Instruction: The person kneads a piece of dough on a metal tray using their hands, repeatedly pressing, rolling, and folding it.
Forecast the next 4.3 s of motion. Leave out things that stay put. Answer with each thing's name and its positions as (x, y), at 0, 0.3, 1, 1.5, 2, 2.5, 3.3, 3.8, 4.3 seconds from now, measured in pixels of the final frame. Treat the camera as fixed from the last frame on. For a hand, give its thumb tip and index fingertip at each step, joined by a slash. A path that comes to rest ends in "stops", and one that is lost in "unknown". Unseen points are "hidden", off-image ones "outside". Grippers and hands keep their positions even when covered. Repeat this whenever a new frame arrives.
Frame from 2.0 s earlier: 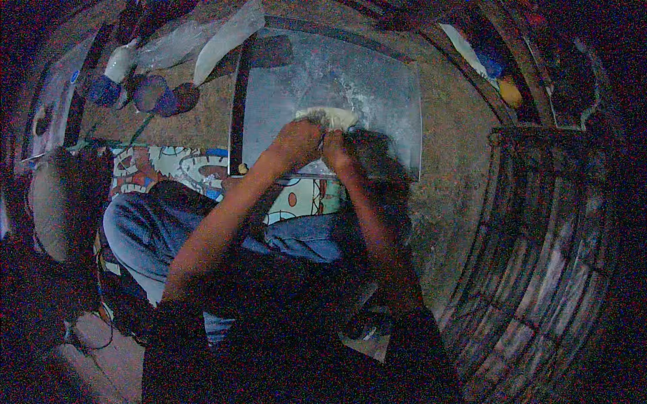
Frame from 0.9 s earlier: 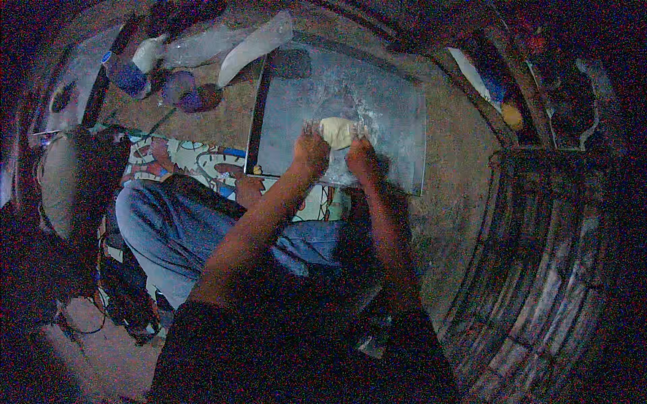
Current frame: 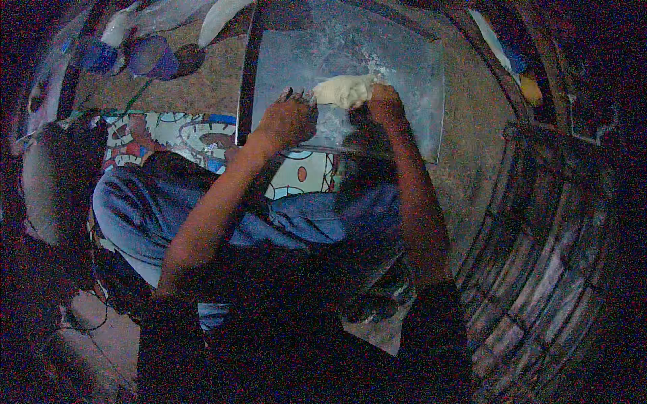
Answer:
pale dough lump: (345, 91) (362, 90) (346, 85) (339, 86) (322, 103) (321, 92) (311, 85) (320, 83) (326, 84)
left hand: (308, 123)/(310, 108) (330, 116)/(337, 98) (340, 103)/(339, 100) (327, 120)/(331, 106) (302, 125)/(310, 99) (303, 117)/(303, 99) (300, 129)/(300, 112) (298, 124)/(296, 110) (312, 131)/(315, 110)
right hand: (373, 94)/(375, 91) (387, 85)/(380, 80) (353, 118)/(354, 112) (343, 116)/(346, 109) (301, 149)/(307, 139) (324, 107)/(324, 90) (321, 95)/(313, 87) (309, 118)/(308, 121) (336, 112)/(337, 104)

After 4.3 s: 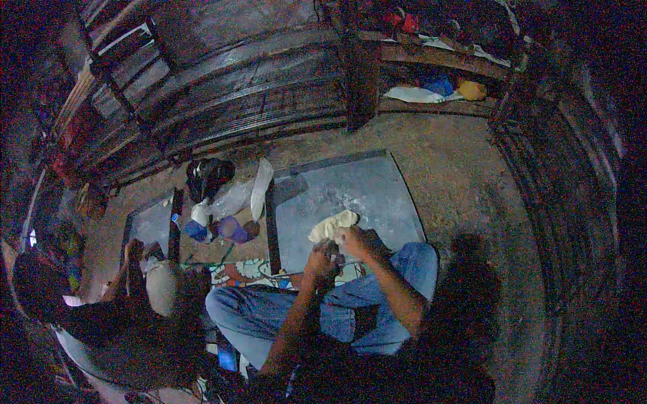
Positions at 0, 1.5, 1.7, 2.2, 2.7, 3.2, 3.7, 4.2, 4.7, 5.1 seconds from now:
pale dough lump: (332, 225) (333, 237) (330, 237) (339, 233) (331, 237) stops
left hand: (336, 260)/(333, 245) (342, 258)/(332, 240) (341, 261)/(332, 246) (328, 254)/(322, 235) (327, 270)/(327, 260) (310, 273)/(305, 252) (309, 263)/(288, 237) (330, 262)/(337, 235) (315, 258)/(311, 232) (324, 264)/(323, 237)
right hand: (343, 241)/(344, 235) (340, 244)/(336, 232) (343, 242)/(334, 229) (341, 245)/(341, 237) (351, 235)/(350, 227) (354, 237)/(357, 232) (353, 237)/(354, 225) (351, 235)/(356, 204) (350, 236)/(347, 222) (350, 240)/(340, 227)

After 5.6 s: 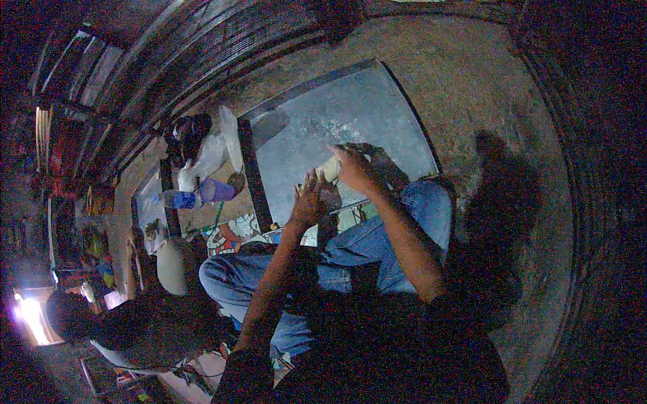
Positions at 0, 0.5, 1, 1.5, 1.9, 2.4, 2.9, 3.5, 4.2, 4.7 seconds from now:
left hand: (328, 203)/(321, 174) (323, 190)/(320, 167) (323, 198)/(319, 171) (306, 209)/(302, 190) (323, 209)/(322, 191) (316, 192)/(312, 172) (332, 192)/(332, 175) (341, 205)/(341, 194) (339, 208)/(336, 199) (323, 203)/(323, 196)
right hand: (342, 164)/(330, 144) (346, 166)/(337, 148) (345, 164)/(339, 149) (347, 175)/(339, 164) (331, 182)/(322, 171) (330, 178)/(325, 164) (352, 178)/(352, 176) (345, 185)/(351, 183) (353, 176)/(353, 173) (345, 193)/(346, 189)

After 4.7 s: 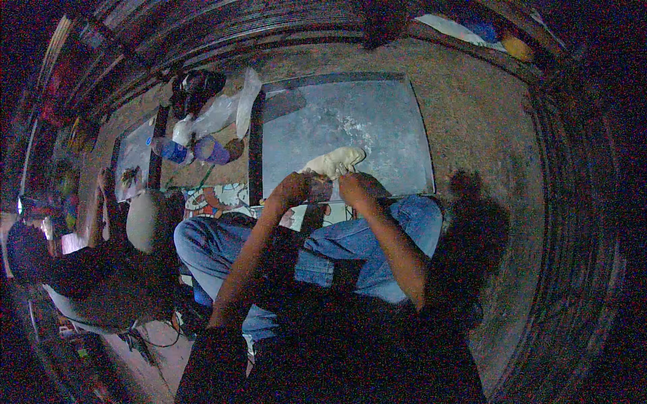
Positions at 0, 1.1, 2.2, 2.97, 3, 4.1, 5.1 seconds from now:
pale dough lump: (335, 163) (331, 166) (338, 176) (338, 184) (338, 184) (336, 162) (329, 164)
left hand: (318, 192)/(319, 185) (315, 174)/(316, 159) (326, 185)/(327, 170) (324, 201)/(326, 190) (323, 201)/(325, 190) (326, 185)/(330, 168) (307, 192)/(315, 171)
right hand: (341, 187)/(342, 184) (341, 166)/(330, 151) (348, 170)/(346, 162) (355, 185)/(351, 169) (356, 185)/(353, 169) (335, 167)/(334, 156) (346, 162)/(351, 156)

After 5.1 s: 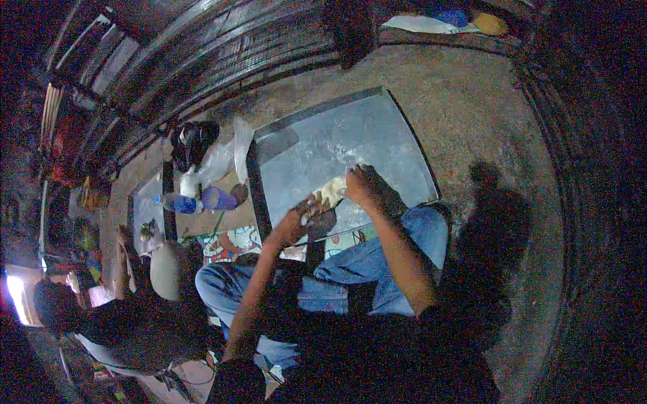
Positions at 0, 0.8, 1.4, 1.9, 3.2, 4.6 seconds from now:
left hand: (314, 223)/(318, 201) (297, 213)/(295, 196) (302, 211)/(300, 200) (308, 211)/(306, 198) (300, 208)/(295, 203) (293, 205)/(289, 197)
right hand: (347, 186)/(351, 179) (322, 209)/(327, 209) (338, 216)/(336, 208) (323, 215)/(324, 211) (334, 194)/(341, 172) (320, 190)/(325, 185)

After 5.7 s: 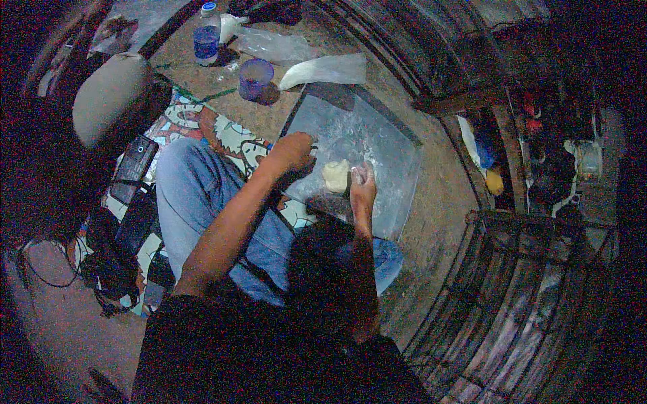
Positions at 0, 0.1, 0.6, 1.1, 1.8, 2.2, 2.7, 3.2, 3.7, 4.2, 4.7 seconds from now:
pale dough lump: (336, 176) (336, 174) (342, 155) (338, 169) (334, 163) (341, 145) (338, 199) (328, 141) (336, 178) (338, 180) (345, 158)
left hand: (312, 159)/(309, 149) (311, 159)/(310, 149) (301, 169)/(304, 152) (300, 171)/(305, 151) (305, 169)/(303, 146) (302, 167)/(302, 149) (303, 164)/(302, 149) (310, 164)/(309, 150) (305, 168)/(308, 152) (305, 171)/(303, 148) (309, 175)/(306, 148)
right hand: (346, 168)/(359, 163) (344, 163)/(360, 159) (346, 126)/(363, 126) (328, 156)/(344, 149) (335, 144)/(349, 133) (340, 115)/(350, 110) (329, 209)/(334, 188) (333, 98)/(343, 91) (328, 173)/(334, 156) (341, 168)/(359, 156) (359, 117)/(367, 114)

